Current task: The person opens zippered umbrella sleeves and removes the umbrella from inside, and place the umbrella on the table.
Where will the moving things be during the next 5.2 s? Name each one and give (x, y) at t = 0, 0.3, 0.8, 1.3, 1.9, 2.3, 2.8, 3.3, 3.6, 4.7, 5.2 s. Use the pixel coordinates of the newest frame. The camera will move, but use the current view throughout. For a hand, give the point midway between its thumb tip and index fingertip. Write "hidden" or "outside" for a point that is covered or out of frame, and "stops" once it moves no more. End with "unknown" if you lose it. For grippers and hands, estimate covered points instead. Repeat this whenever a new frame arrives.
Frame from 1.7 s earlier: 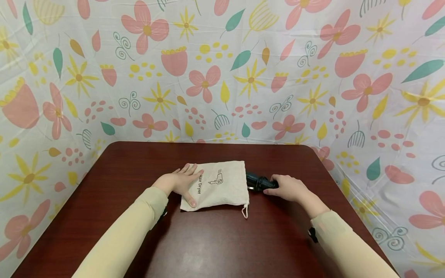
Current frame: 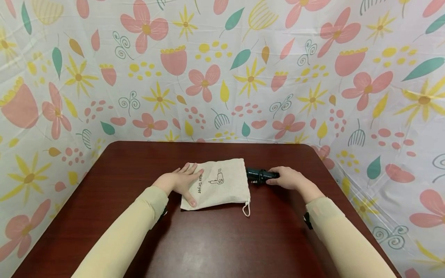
right hand: (274, 179) (273, 177) (273, 174) (274, 174) (278, 180) (278, 184) (278, 187) (279, 184) (278, 181) (281, 180) (282, 184)

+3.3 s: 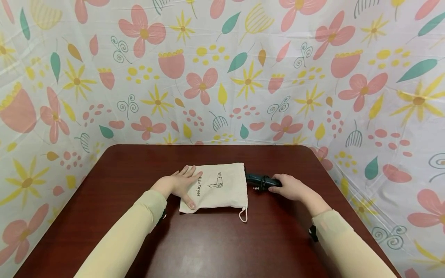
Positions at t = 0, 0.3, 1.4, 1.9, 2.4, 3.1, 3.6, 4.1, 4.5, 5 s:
right hand: (277, 185) (277, 182) (279, 181) (280, 185) (281, 189) (281, 182) (281, 178) (287, 182) (288, 184) (288, 179)

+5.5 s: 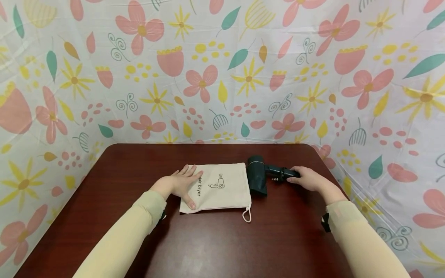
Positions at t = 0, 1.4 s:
dark green hair dryer: (268, 174) (293, 146)

